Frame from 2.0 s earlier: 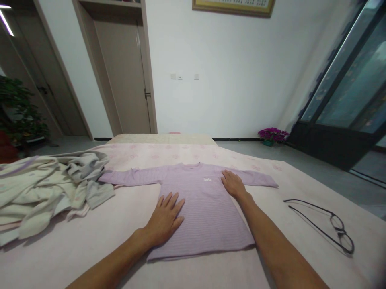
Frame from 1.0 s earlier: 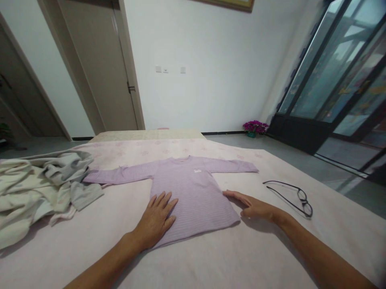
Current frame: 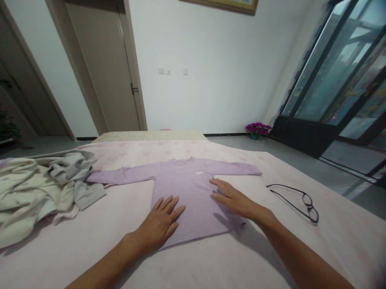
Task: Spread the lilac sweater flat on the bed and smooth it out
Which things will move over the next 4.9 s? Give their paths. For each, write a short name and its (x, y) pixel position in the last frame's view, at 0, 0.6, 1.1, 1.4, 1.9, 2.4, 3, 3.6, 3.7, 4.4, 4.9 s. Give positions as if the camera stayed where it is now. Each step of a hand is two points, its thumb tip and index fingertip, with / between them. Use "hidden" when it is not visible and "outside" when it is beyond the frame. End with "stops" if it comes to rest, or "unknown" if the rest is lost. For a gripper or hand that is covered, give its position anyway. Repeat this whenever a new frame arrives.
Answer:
right hand: (214, 198)/(209, 183) (191, 178)/(193, 169) (186, 169)/(189, 163) (188, 165)/(192, 159) (169, 170)/(172, 162) (182, 169)/(189, 161) (194, 172)/(198, 165) unknown

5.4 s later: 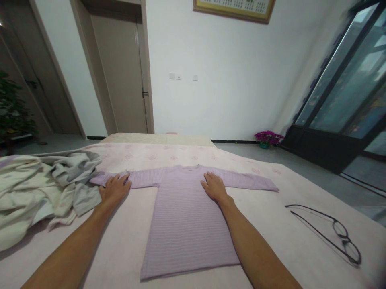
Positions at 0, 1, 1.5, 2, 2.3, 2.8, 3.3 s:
left hand: (129, 180)/(128, 175) (130, 182)/(136, 174) (154, 190)/(154, 178) (148, 189)/(149, 186) (146, 185)/(147, 182) (154, 189)/(155, 178) (153, 189)/(152, 174)

